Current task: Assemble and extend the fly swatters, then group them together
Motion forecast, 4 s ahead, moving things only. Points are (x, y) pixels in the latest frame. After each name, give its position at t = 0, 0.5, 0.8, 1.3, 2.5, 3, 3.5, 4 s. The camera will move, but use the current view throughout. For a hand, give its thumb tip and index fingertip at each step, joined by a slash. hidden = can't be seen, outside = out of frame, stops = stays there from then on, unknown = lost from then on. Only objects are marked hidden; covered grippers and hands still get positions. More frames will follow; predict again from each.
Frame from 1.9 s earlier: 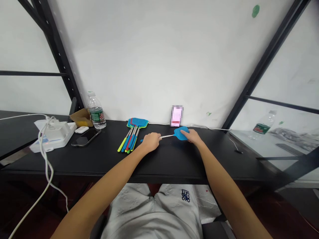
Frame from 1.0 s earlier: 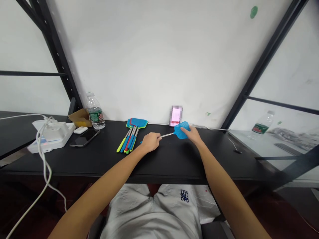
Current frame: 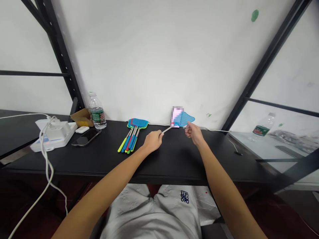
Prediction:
blue fly swatter head: (184, 119) (190, 124) (191, 124) (193, 124) (201, 123) stops
telescopic metal swatter rod: (166, 129) (171, 133) (171, 132) (172, 132) (174, 131) stops
left hand: (162, 134)/(161, 137) (168, 137)/(166, 140) (168, 136)/(166, 139) (167, 135)/(166, 138) (164, 136)/(162, 139) stops
right hand: (188, 121)/(187, 127) (175, 126)/(181, 134) (176, 126)/(182, 132) (177, 125)/(184, 131) (185, 123)/(191, 129) (188, 124)/(191, 130) stops

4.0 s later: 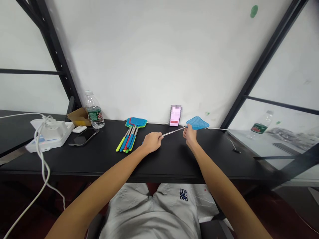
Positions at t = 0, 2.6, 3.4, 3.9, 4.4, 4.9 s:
blue fly swatter head: (198, 123) (184, 118) (139, 104) (134, 119) (137, 114) hidden
telescopic metal swatter rod: (174, 131) (169, 132) (142, 118) (141, 124) (138, 124) hidden
blue swatter handle grip: hidden hidden (146, 137) (149, 131) (138, 138) hidden
left hand: (162, 137)/(161, 140) (167, 137)/(164, 141) (146, 123)/(145, 126) (148, 126)/(146, 127) (141, 129)/(138, 130) unknown
right hand: (187, 124)/(190, 130) (169, 129)/(170, 136) (169, 131)/(171, 138) (168, 133)/(170, 140) stops

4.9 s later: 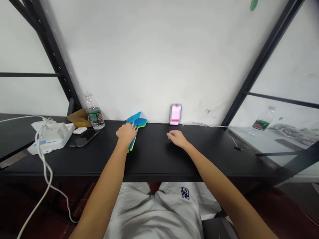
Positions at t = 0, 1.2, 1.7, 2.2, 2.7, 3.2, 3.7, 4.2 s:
blue fly swatter head: hidden (137, 122) (137, 121) (135, 121) (135, 120) (134, 119) (133, 119) (144, 117)

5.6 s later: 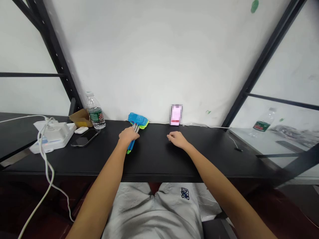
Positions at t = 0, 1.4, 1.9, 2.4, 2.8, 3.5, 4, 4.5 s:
blue fly swatter head: (138, 118) (135, 123) (155, 103) (168, 123) (171, 128) (171, 133) (171, 135) (173, 138)
telescopic metal swatter rod: hidden (130, 131) (148, 116) (155, 136) (158, 141) (157, 145) (157, 146) (159, 148)
blue swatter handle grip: hidden hidden (135, 142) (140, 152) (142, 155) (141, 157) (142, 157) (145, 158)
left hand: (138, 137)/(133, 133) (137, 133)/(133, 131) (147, 122)/(145, 127) (162, 134)/(157, 139) (165, 139)/(161, 144) (165, 142)/(162, 146) (164, 143)/(161, 147) (166, 146)/(161, 149)
right hand: (168, 135)/(170, 141) (168, 136)/(170, 141) (168, 135)/(170, 141) (168, 133)/(170, 139) (178, 127)/(178, 130) (175, 127)/(175, 133) (175, 127)/(176, 134) (177, 127)/(178, 134)

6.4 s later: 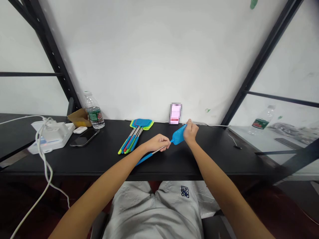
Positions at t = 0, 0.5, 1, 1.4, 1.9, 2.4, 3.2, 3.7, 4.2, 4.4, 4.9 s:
blue fly swatter head: (179, 135) (187, 131) (186, 134) (185, 135) (186, 135) (186, 135) (189, 136) stops
telescopic metal swatter rod: (161, 148) (161, 146) (159, 147) (159, 147) (160, 146) (161, 139) (153, 131) (153, 129) (168, 126) (167, 127) (166, 132)
blue swatter handle grip: (145, 158) (144, 158) (144, 157) (145, 158) (147, 156) (152, 153) (159, 143) (160, 139) (178, 125) (180, 125) (178, 127)
left hand: (170, 145)/(168, 149) (168, 143)/(167, 149) (168, 142)/(164, 148) (167, 144)/(164, 149) (167, 142)/(164, 147) (165, 135)/(164, 139) (154, 126)/(155, 128) (154, 126)/(154, 127) (157, 125)/(153, 127) (162, 131)/(161, 129) (170, 134)/(170, 134)
right hand: (190, 120)/(184, 128) (200, 119)/(193, 124) (194, 124)/(193, 129) (189, 126)/(191, 130) (193, 126)/(193, 127) (191, 122)/(192, 125) (159, 138)/(161, 137) (157, 140)/(158, 134) (174, 123)/(173, 126) (177, 122)/(175, 126) unknown

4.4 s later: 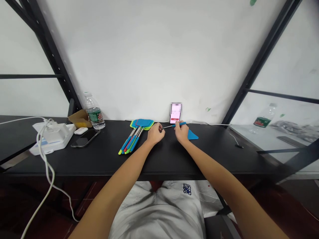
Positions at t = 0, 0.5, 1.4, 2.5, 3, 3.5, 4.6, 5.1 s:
telescopic metal swatter rod: (167, 127) (167, 132) (166, 134) (166, 132) (166, 132) (167, 132) stops
blue swatter handle grip: (180, 124) (178, 126) (176, 127) (177, 126) (176, 126) (176, 127) (178, 130) (176, 130)
left hand: (162, 131)/(162, 129) (170, 134)/(170, 134) (171, 132)/(169, 137) (171, 130)/(164, 138) stops

